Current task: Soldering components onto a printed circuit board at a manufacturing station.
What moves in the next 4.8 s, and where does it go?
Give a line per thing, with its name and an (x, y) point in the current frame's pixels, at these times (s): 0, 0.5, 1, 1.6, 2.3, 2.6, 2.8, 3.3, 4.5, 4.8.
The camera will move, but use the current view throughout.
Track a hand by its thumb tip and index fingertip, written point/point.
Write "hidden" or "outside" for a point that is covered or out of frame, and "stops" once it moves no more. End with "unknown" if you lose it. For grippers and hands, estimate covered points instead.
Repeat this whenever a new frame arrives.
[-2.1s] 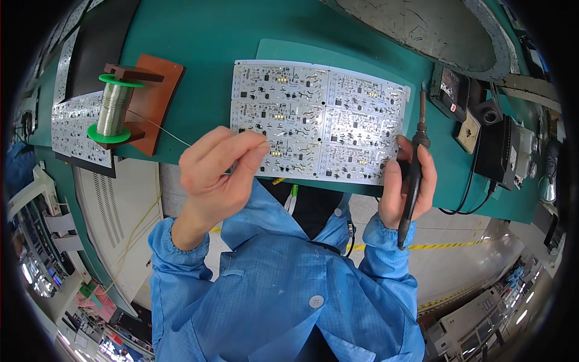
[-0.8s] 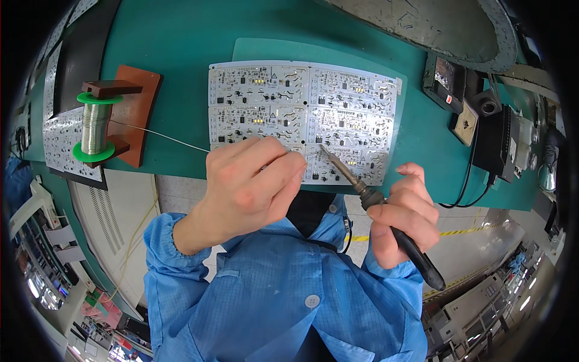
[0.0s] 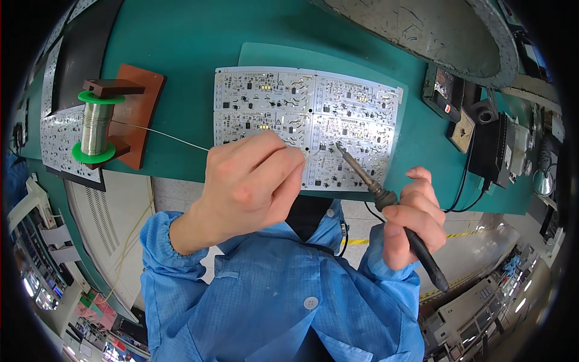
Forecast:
black-handled soldering iron: (392, 208) (390, 183) (387, 182) (399, 184) (382, 188) (385, 188) (414, 180) (450, 157) (405, 152) (398, 151)
strand of solder wire: (194, 146) (202, 125) (202, 126) (196, 127) (199, 126) (196, 127) (191, 122) (191, 95) (197, 91) (198, 90)
left hand: (291, 162)/(298, 160) (300, 134)/(309, 131) (299, 135)/(306, 131) (298, 138)/(304, 135) (298, 141)/(300, 137) (295, 140)/(299, 137) (292, 130)/(296, 127) (302, 94)/(305, 92) (301, 88)/(308, 86) (302, 88)/(309, 86)
right hand: (385, 223)/(388, 211) (383, 193)/(388, 181) (380, 191)/(385, 179) (391, 196)/(395, 181) (374, 194)/(381, 182) (379, 196)/(383, 183) (411, 192)/(413, 176) (440, 158)/(449, 143) (395, 159)/(401, 142) (383, 154)/(389, 137)

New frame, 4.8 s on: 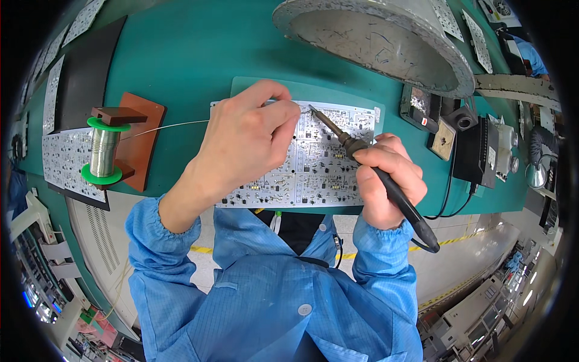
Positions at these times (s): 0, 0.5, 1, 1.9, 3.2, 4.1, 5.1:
black-handled soldering iron: (373, 167) (418, 179) (418, 172) (409, 219) (432, 163) (424, 179) (429, 206)
strand of solder wire: (196, 121) (157, 151) (204, 122) (221, 181) (149, 199) (195, 151) (195, 151)
white circuit board panel: (296, 154) (296, 154) (291, 153) (294, 155) (294, 155) (307, 187) (317, 217)
left hand: (286, 116)/(292, 115) (247, 122)/(249, 118) (198, 134)/(200, 123) (323, 199)/(330, 198) (193, 145)/(205, 127) (238, 186)/(197, 175) (236, 216)/(215, 217)
right hand: (360, 170)/(363, 155) (412, 189)/(418, 171) (410, 161)/(422, 144) (408, 228)/(412, 217) (423, 165)/(435, 147) (393, 176)/(429, 169) (378, 217)/(417, 206)

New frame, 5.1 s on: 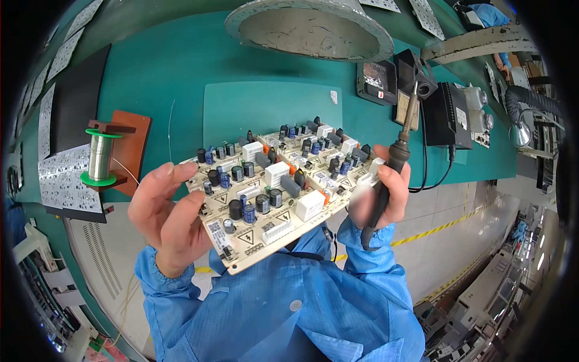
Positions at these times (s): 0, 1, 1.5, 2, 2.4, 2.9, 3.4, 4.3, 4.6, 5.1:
black-handled soldering iron: (395, 163) (387, 164) (392, 168) (388, 198) (411, 188) (401, 174) (396, 173) (406, 161) (407, 158) (403, 157)
white circuit board panel: (282, 181) (277, 181) (282, 185) (287, 193) (290, 193) (296, 195) (295, 202) (302, 184) (304, 179) (298, 174)
left hand: (214, 195)/(194, 190) (208, 175)/(184, 146) (208, 175)/(188, 146) (210, 181)/(191, 152) (209, 183)/(190, 155) (228, 194)/(205, 167) (244, 211)/(226, 185) (249, 182)/(235, 155) (251, 176)/(235, 150) (239, 169)/(222, 142)
right hand: (349, 184)/(384, 164) (338, 190)/(366, 175) (340, 197)/(373, 180) (330, 223)/(372, 226) (384, 208)/(415, 204) (371, 211)/(401, 187) (376, 206)/(398, 184) (396, 189)/(408, 164) (398, 184)/(408, 159) (385, 187)/(402, 160)

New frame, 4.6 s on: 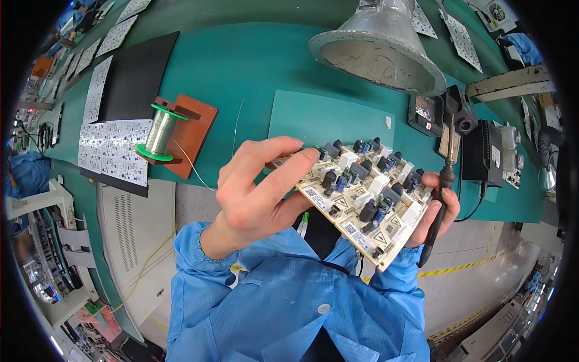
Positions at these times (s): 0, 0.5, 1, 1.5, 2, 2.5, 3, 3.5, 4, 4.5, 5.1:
black-handled soldering iron: (445, 186) (441, 184) (438, 181) (420, 194) (430, 179) (417, 183) (412, 181) (411, 181) (413, 179) (415, 177) (448, 203)
white circuit board panel: (358, 190) (355, 184) (347, 179) (324, 171) (299, 178) outside outside outside stops
white circuit board panel: hidden hidden hidden hidden outside outside outside outside outside outside (309, 187)
left hand: (313, 179)/(309, 153) (302, 172)/(297, 144) (292, 168)/(286, 138) (305, 173)/(261, 149) (263, 165)/(221, 144) outside outside outside outside outside (211, 202)/(211, 193)
right hand: (434, 208)/(445, 187) (424, 209)/(441, 187) (406, 206)/(435, 186) (371, 212)/(411, 208) (396, 200)/(416, 184) (390, 192)/(414, 184) (385, 198)/(408, 185) (383, 198)/(408, 185) (385, 195)/(408, 184) (393, 192)/(413, 178) (431, 252)/(451, 211)

